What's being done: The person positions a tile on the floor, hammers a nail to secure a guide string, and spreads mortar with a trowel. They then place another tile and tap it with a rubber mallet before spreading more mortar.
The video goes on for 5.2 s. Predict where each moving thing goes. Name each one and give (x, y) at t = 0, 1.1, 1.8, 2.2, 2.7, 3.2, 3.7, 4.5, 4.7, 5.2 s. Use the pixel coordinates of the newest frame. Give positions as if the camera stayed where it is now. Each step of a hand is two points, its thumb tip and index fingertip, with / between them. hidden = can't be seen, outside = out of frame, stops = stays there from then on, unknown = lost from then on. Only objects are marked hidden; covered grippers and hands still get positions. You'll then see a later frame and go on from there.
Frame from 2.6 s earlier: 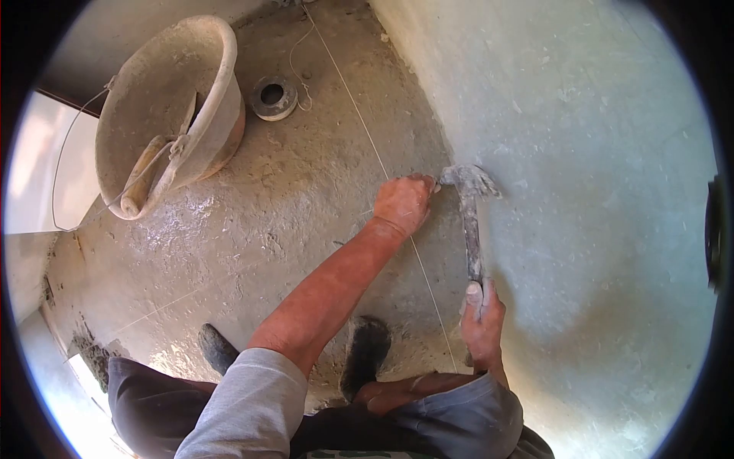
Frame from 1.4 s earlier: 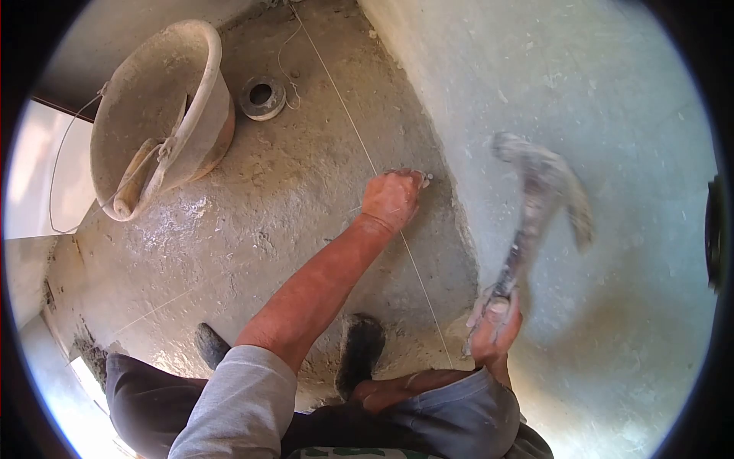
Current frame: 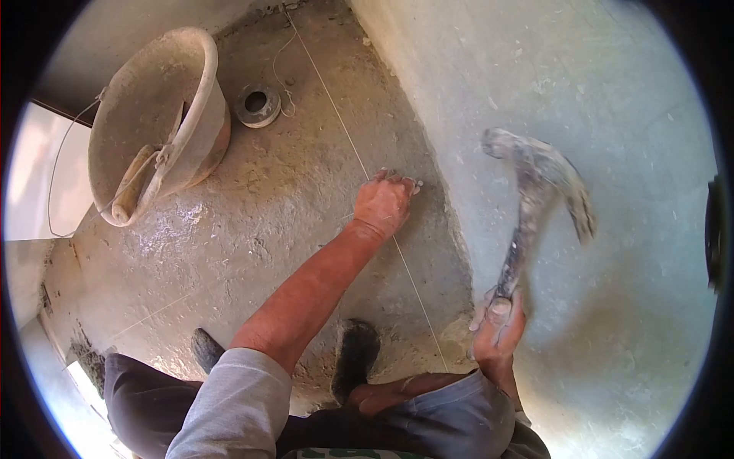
claw hammer: (529, 210) (478, 217) (397, 284) (422, 266) (416, 269) stops
left hand: (400, 204)/(406, 191) (403, 199)/(410, 185) (359, 216)/(353, 210) (367, 212)/(366, 202) (367, 215)/(370, 203) (368, 212)/(374, 191) (370, 207)/(372, 179) (368, 190)/(350, 190) (368, 192)/(357, 194) (362, 206)/(359, 201)
right hand: (485, 295)/(483, 296) (472, 297)/(471, 303) (415, 345)/(427, 347) (428, 334)/(435, 339) (424, 334)/(430, 340) (423, 332)/(430, 340) (420, 332)/(428, 340) stops

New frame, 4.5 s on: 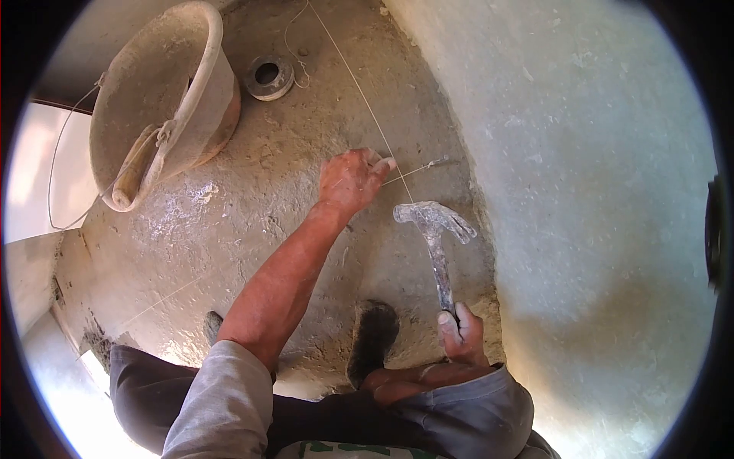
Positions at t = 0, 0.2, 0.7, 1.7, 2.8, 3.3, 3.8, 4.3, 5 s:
claw hammer: (435, 243) (437, 242) (439, 245) (434, 244) (433, 245) (464, 252) (479, 250) (403, 233) (478, 245)
left hand: (391, 164)/(371, 164) (391, 166)/(378, 168) (384, 181)/(381, 176) (383, 183)/(379, 174) (385, 179)/(377, 170) (335, 157)/(329, 153) (312, 153)/(310, 149) (265, 164)/(269, 157) (317, 169)/(318, 165)
right hand: (440, 316)/(447, 324) (439, 315)/(447, 324) (439, 317)/(447, 328) (435, 319)/(446, 330) (434, 318)/(443, 328) (462, 317)/(471, 327) (470, 312)/(481, 317) (417, 297)/(441, 300) (478, 294)/(486, 304)

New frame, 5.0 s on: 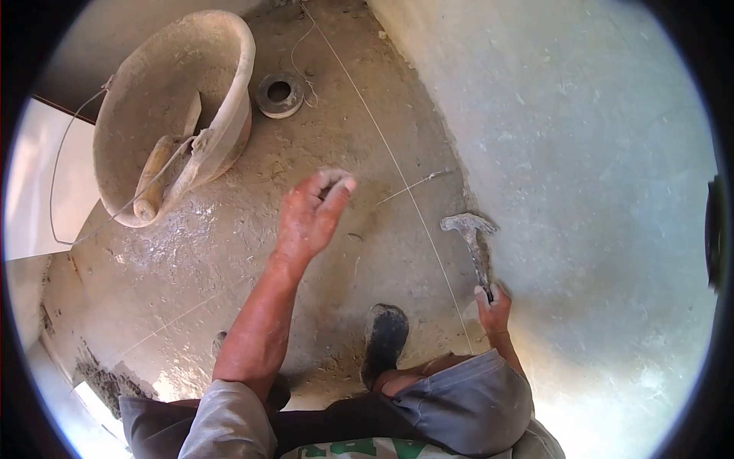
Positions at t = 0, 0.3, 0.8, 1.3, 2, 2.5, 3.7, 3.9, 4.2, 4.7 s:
claw hammer: (474, 246) (476, 245) (456, 279) hidden hidden hidden hidden hidden hidden hidden
left hand: (346, 183)/(342, 179) (359, 201)/(353, 196) (185, 341)/(198, 322) unknown
right hand: (479, 289)/(487, 297) (475, 286)/(488, 279) (484, 310)/(490, 292) unknown

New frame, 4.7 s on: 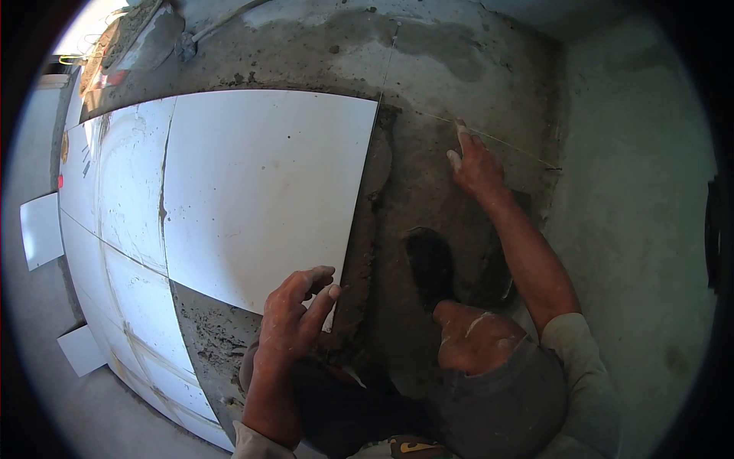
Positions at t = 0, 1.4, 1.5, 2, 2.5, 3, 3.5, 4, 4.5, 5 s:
rectangular steel trowel: (502, 250) (502, 250) (502, 250) (502, 250) (502, 250) (502, 250) (502, 250) (502, 250) (502, 250) (485, 230)
right hand: (453, 155)/(462, 121) (446, 155)/(454, 122) (446, 156)/(454, 122) (445, 155)/(455, 118) (443, 146)/(450, 120) (444, 121)/(448, 115) (442, 124)/(447, 117) (451, 163)/(457, 156) (503, 265)/(522, 253) (492, 255)/(503, 250)

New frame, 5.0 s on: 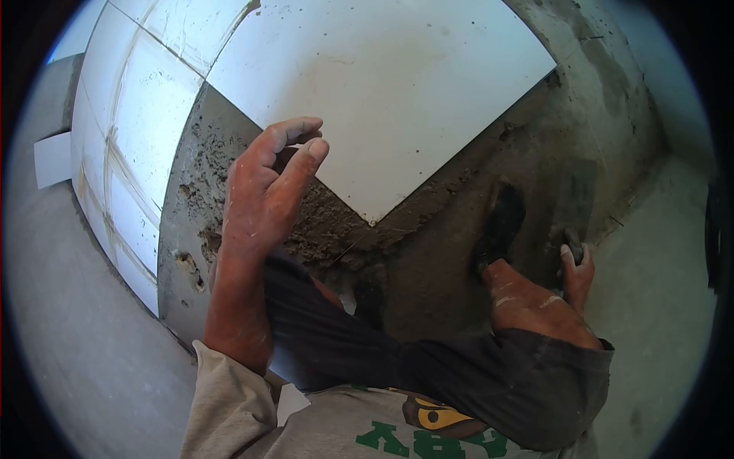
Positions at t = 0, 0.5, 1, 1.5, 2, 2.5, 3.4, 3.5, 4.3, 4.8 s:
rectangular steel trowel: (570, 224) (471, 191) (428, 205) (430, 202) (424, 205) (453, 215) (452, 221) (447, 212) (327, 190) (239, 134)
left hand: (318, 143)/(312, 126) (268, 177)/(269, 154) (257, 185)/(256, 166) (279, 185)/(278, 164) (293, 180)/(289, 160) (323, 191)/(318, 167) (316, 187)/(308, 166) (285, 182)/(279, 163) (109, 207)/(124, 184) (117, 240)/(130, 202)
right hand: (568, 247)/(572, 249) (491, 223)/(484, 204) (447, 220)/(425, 206) (450, 217)/(430, 203) (440, 220)/(428, 204) (468, 230)/(455, 209) (466, 225)/(456, 210) (467, 230)/(461, 216) (322, 239)/(346, 219) (235, 174)/(251, 157)

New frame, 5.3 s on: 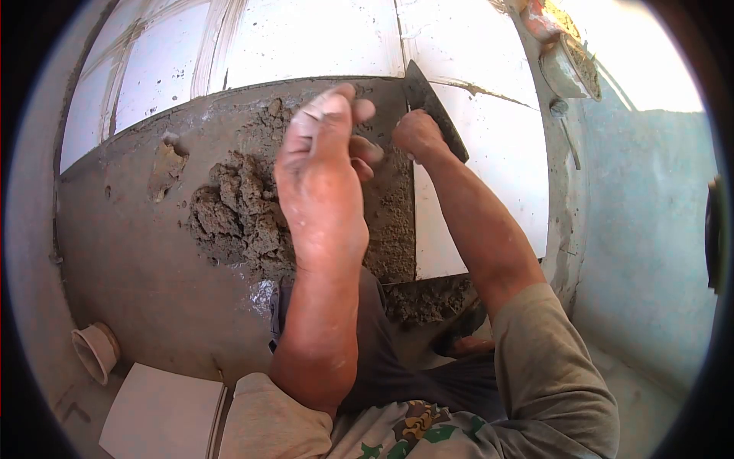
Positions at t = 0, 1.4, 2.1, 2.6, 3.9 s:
rectangular steel trowel: (434, 111) (433, 239) (421, 226) (403, 222) (377, 257)
left hand: (338, 102)/(356, 96) (450, 106)/(455, 106) (411, 122)/(412, 115) (384, 138)/(388, 124) (326, 162)/(308, 147)
right hand: (402, 132)/(407, 135) (409, 264)/(424, 266) (391, 236)/(399, 247) (367, 223)/(374, 234) (397, 276)/(394, 269)

